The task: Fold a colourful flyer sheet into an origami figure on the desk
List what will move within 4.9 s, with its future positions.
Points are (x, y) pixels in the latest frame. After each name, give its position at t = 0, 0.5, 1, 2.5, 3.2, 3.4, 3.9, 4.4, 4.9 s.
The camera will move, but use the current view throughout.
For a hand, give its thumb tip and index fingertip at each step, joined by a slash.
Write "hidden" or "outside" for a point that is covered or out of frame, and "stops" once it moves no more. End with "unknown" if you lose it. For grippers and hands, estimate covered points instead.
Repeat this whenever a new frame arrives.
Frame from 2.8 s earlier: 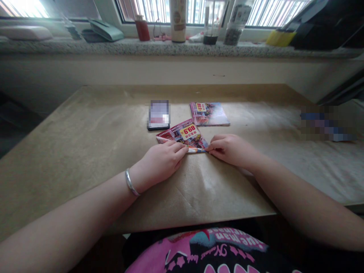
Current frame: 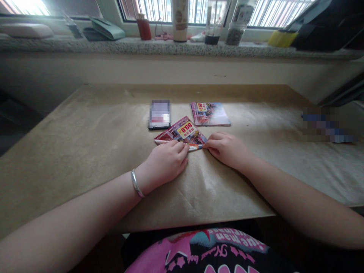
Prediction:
left hand: (189, 159)/(189, 148) (189, 159)/(190, 147) (191, 161)/(191, 146) (192, 164)/(190, 146) (190, 165)/(191, 151) (190, 165)/(196, 149) (191, 165)/(195, 151) (180, 161)/(189, 154) (172, 160)/(185, 156)
right hand: (207, 147)/(204, 150) (207, 147)/(203, 149) (214, 144)/(205, 144) (207, 149)/(201, 150) (201, 154)/(195, 152) stops

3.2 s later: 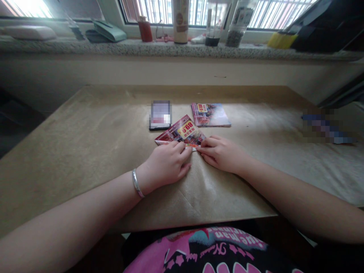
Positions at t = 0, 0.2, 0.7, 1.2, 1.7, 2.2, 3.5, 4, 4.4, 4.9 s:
folded colourful flyer sheet: (183, 133) (183, 134) (183, 134) (183, 135) (184, 135) (183, 137) (188, 137) (190, 139) stops
left hand: (191, 164)/(191, 150) (191, 165)/(196, 149) (191, 165)/(195, 150) (181, 160)/(190, 154) (173, 159)/(186, 156) (166, 159)/(173, 161) (186, 151)/(183, 152) (192, 153)/(188, 156) (188, 151)/(184, 155) (182, 146)/(179, 150)
right hand: (201, 154)/(196, 152) (201, 154)/(198, 153) (201, 154)/(197, 153) (201, 154)/(197, 152) (201, 153)/(197, 151) (201, 153)/(197, 152) (202, 150)/(201, 152) (199, 155)/(200, 157) (202, 155)/(202, 156) (209, 150)/(209, 152)

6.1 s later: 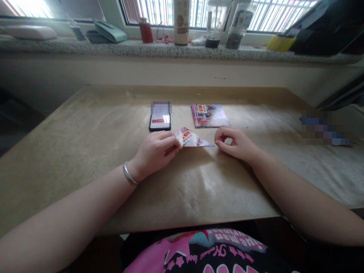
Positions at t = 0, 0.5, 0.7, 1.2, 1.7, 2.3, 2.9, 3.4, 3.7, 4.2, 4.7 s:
folded colourful flyer sheet: (188, 139) (190, 140) (190, 140) (192, 142) (193, 142) (194, 142) (194, 143) (193, 142) (191, 142) (192, 139) (193, 138)
left hand: (180, 147)/(178, 150) (188, 151)/(187, 153) (190, 153)/(188, 154) (189, 153)/(186, 156) (186, 152)/(183, 154) (184, 151)/(181, 153) (184, 157)/(179, 159) (187, 157)/(183, 157) (184, 152)/(178, 154) (180, 149)/(177, 151) (181, 150)/(179, 152)
right hand: (216, 143)/(218, 145) (199, 152)/(201, 153) (198, 153)/(199, 155) (202, 155)/(201, 158) (205, 154)/(205, 157) (208, 153)/(209, 157) (209, 156)/(208, 159) (205, 156)/(205, 158) (207, 154)/(208, 156) (217, 148)/(218, 150) (226, 143)/(226, 145)

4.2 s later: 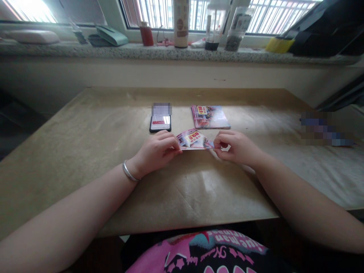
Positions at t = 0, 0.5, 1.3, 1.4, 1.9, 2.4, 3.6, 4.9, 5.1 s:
folded colourful flyer sheet: (192, 140) (193, 140) (191, 159) (191, 159) (189, 156) (191, 144) (204, 145) (203, 142) (203, 151)
left hand: (181, 150)/(177, 153) (182, 151)/(179, 153) (174, 144)/(178, 146) (173, 144)/(180, 143) (184, 160)/(184, 137) (186, 163)/(187, 141) (185, 162)/(192, 156) (191, 177)/(201, 156) (190, 175)/(202, 161)
right hand: (217, 149)/(218, 151) (226, 144)/(226, 146) (212, 151)/(204, 149) (211, 156)/(202, 151) (208, 167)/(196, 154) (207, 159)/(197, 151) (215, 152)/(220, 154) (202, 154)/(204, 155) (204, 153)/(208, 156)

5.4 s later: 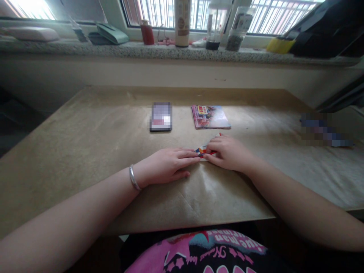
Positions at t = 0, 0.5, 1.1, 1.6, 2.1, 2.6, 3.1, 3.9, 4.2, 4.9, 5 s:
left hand: (189, 173)/(202, 160) (189, 169)/(199, 159) (187, 165)/(198, 159) (187, 165)/(200, 157) (187, 166)/(197, 158) (189, 167)/(197, 159) (190, 164)/(195, 159) (188, 165)/(194, 159) (188, 165)/(193, 160) (185, 160)/(186, 162) (185, 158)/(188, 159)
right hand: (204, 155)/(209, 157) (206, 153)/(211, 155) (207, 152)/(211, 154) (205, 149)/(205, 150) stops

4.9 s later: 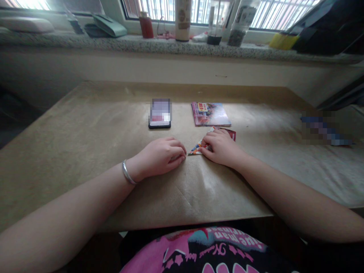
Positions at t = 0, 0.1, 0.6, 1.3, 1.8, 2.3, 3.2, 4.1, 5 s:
folded colourful flyer sheet: (199, 146) (199, 146) (198, 147) (199, 143) (202, 140) (202, 140) (203, 140) stops
left hand: (184, 157)/(185, 159) (184, 155)/(187, 156) (184, 160)/(194, 155) (187, 163)/(196, 157) (186, 166)/(194, 160) (185, 166)/(193, 163) (188, 167)/(198, 159) (193, 170)/(202, 156) (193, 170)/(201, 157)
right hand: (199, 149)/(204, 150) (199, 148)/(204, 150) (199, 149)/(203, 150) (197, 149)/(201, 148) (205, 145)/(208, 124) (210, 140)/(207, 132) (212, 139)/(213, 138) (210, 150)/(206, 152) (217, 151)/(209, 152)

